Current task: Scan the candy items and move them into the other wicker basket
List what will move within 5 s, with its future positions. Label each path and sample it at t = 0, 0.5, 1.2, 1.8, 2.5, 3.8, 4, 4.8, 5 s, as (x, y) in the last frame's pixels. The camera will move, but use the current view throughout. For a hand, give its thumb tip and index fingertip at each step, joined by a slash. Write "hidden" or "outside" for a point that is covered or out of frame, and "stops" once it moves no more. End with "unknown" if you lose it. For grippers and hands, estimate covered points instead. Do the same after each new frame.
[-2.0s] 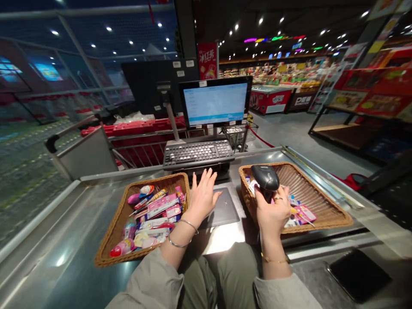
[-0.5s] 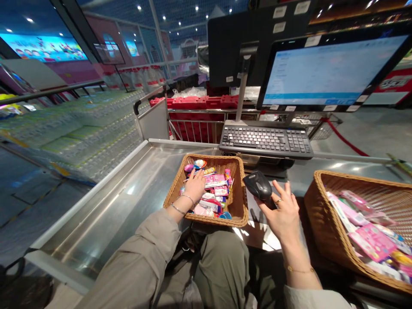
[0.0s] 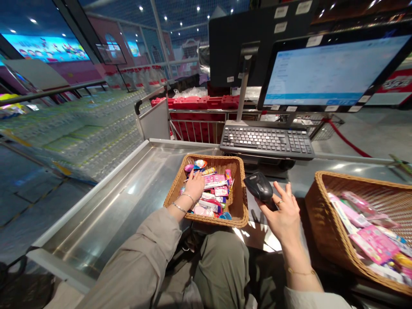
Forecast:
black handheld barcode scanner: (259, 187) (260, 188) (259, 188) (263, 187) (267, 186) (272, 187) stops
long white candy pack with blue end: (213, 184) (214, 185) (218, 175) (223, 167) (246, 165) (262, 168) stops
left hand: (201, 184)/(203, 179) (203, 186)/(204, 182) (207, 176)/(212, 172) (213, 170)/(217, 164) (233, 168)/(237, 161) (247, 169)/(251, 163) stops
right hand: (259, 199)/(263, 193) (260, 200)/(264, 193) (260, 201)/(264, 193) (263, 202)/(269, 193) (269, 201)/(273, 193) (276, 202)/(279, 196) stops

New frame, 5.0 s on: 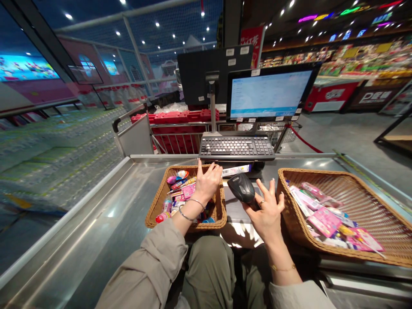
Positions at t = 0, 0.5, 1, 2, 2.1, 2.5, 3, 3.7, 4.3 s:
black handheld barcode scanner: (241, 188) (246, 186) (256, 185) (289, 186) (292, 185) (311, 187) (346, 194) (381, 205) (291, 187)
long white candy pack with blue end: (232, 171) (235, 170) (242, 169) (265, 167) (268, 168) (282, 168) (301, 176) (327, 212) (327, 212)
left hand: (220, 175)/(224, 168) (226, 175)/(227, 168) (232, 175)/(234, 167) (256, 173)/(259, 165) (259, 174)/(262, 165) (273, 176)/(276, 167) (291, 180)/(294, 172) (317, 186)/(324, 168) (253, 196)/(250, 174)
right hand: (245, 200)/(247, 193) (248, 200)/(251, 192) (259, 199)/(261, 192) (285, 199)/(290, 192) (289, 198)/(294, 192) (302, 198)/(313, 192) (327, 202)/(343, 202) (352, 208)/(383, 212) (283, 200)/(291, 193)

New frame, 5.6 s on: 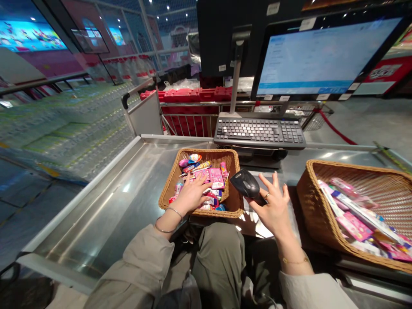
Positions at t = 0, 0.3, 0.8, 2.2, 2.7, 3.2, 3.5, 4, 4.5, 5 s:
black handheld barcode scanner: (246, 184) (245, 186) (245, 186) (247, 186) (248, 187) (249, 186) (250, 185) (256, 182) (262, 181) (275, 179)
long white candy pack with blue end: (209, 191) (209, 191) (206, 190) (208, 182) (209, 184) (211, 173) (216, 167) (226, 164) (237, 160) (249, 159)
left hand: (209, 198)/(212, 185) (205, 199)/(209, 189) (200, 197)/(199, 197) (201, 188)/(201, 182) (203, 189)/(202, 181) (206, 178)/(203, 174) (210, 172)/(210, 166) (221, 168)/(219, 163) (229, 165)/(227, 160) (240, 163)/(239, 158)
right hand: (249, 197)/(250, 189) (248, 198)/(249, 191) (249, 198)/(248, 191) (252, 199)/(251, 191) (252, 199)/(252, 192) (253, 199)/(253, 191) (253, 198)/(254, 190) (257, 196)/(261, 188) (263, 195)/(267, 187) (279, 194)/(280, 186)

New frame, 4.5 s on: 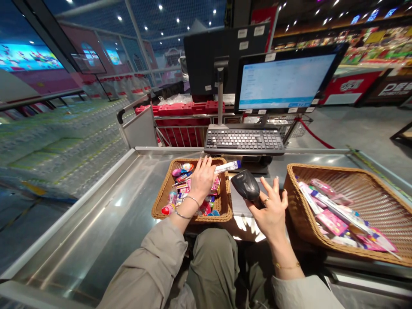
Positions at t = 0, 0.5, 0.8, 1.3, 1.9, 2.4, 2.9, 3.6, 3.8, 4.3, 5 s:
black handheld barcode scanner: (246, 185) (257, 182) (261, 182) (263, 183) (262, 184) (261, 185) (264, 183) (288, 184) (299, 184) (330, 187) (377, 191)
long white candy pack with blue end: (224, 167) (234, 166) (239, 165) (241, 165) (241, 165) (241, 164) (244, 163) (262, 162) (271, 161) (295, 162) (319, 166)
left hand: (218, 172)/(216, 167) (227, 170)/(226, 165) (232, 170)/(230, 165) (235, 169)/(234, 164) (235, 169)/(233, 165) (234, 168)/(232, 163) (237, 168)/(234, 163) (255, 169)/(252, 163) (263, 169)/(260, 162) (285, 170)/(282, 163) (306, 167)/(306, 160)
right hand: (247, 198)/(250, 190) (260, 196)/(261, 189) (264, 196)/(265, 189) (266, 197)/(267, 190) (266, 198)/(267, 190) (264, 199)/(265, 192) (266, 198)/(269, 190) (285, 198)/(290, 191) (292, 197)/(300, 191) (316, 198)/(323, 198) (351, 196)/(358, 203)

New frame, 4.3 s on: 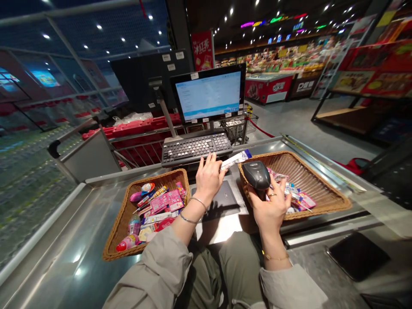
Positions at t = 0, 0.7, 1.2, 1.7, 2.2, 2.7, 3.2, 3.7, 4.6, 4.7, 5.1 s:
black handheld barcode scanner: (256, 175) (283, 169) (302, 170) (281, 169) (231, 175) (205, 186) (193, 196) (191, 200) stops
long white candy pack with blue end: (234, 160) (251, 158) (256, 180) stops
round red-pink candy pack: (165, 225) (165, 225) (165, 225) (165, 225) (165, 225) (165, 225) (165, 225) (165, 225) (165, 224) (164, 221) (164, 212)
left hand: (226, 169)/(223, 164) (240, 163)/(239, 157) (249, 156)/(258, 142) (222, 177)/(218, 161) (178, 200)/(173, 185) (164, 216)/(162, 202) (166, 221)/(166, 209) (169, 227)/(168, 221) (170, 215)/(165, 213) (168, 210)/(163, 208) (163, 203)/(163, 203)
right hand: (248, 187)/(255, 185) (270, 178)/(277, 181) (288, 176)/(301, 178) (268, 179)/(280, 177) (227, 188)/(233, 181) (204, 199)/(209, 193) (195, 208)/(198, 200) (195, 210)/(196, 204) stops

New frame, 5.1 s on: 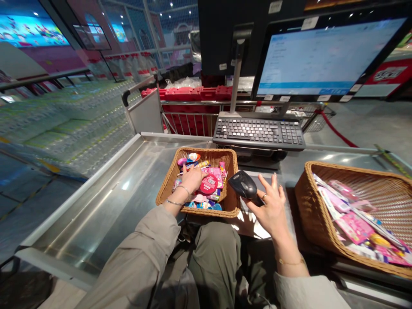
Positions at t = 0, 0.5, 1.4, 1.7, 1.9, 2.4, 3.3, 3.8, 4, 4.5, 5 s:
black handheld barcode scanner: (243, 185) (244, 184) (245, 185) (245, 184) (244, 184) (244, 183) (244, 182) (244, 183) (243, 183) (247, 183) (252, 183)
round red-pink candy pack: (208, 185) (209, 188) (211, 186) (213, 180) (215, 176) (217, 172) (221, 170) (222, 170) (224, 168) (229, 166) (234, 165)
left hand: (206, 175)/(205, 175) (210, 200)/(204, 173) (215, 198)/(209, 175) (214, 189)/(210, 169) (214, 186)/(211, 165) (216, 181)/(215, 160) (218, 179)/(220, 158) (218, 180)/(220, 157) (220, 179)/(221, 156) (225, 176)/(226, 153) (231, 175)/(230, 150)
right hand: (246, 198)/(248, 192) (247, 198)/(248, 192) (248, 198)/(249, 191) (248, 197)/(249, 189) (249, 196)/(250, 188) (247, 195)/(249, 188) (249, 197)/(250, 188) (249, 196)/(250, 188) (249, 196)/(249, 188) (253, 196)/(253, 188) (256, 197)/(257, 188)

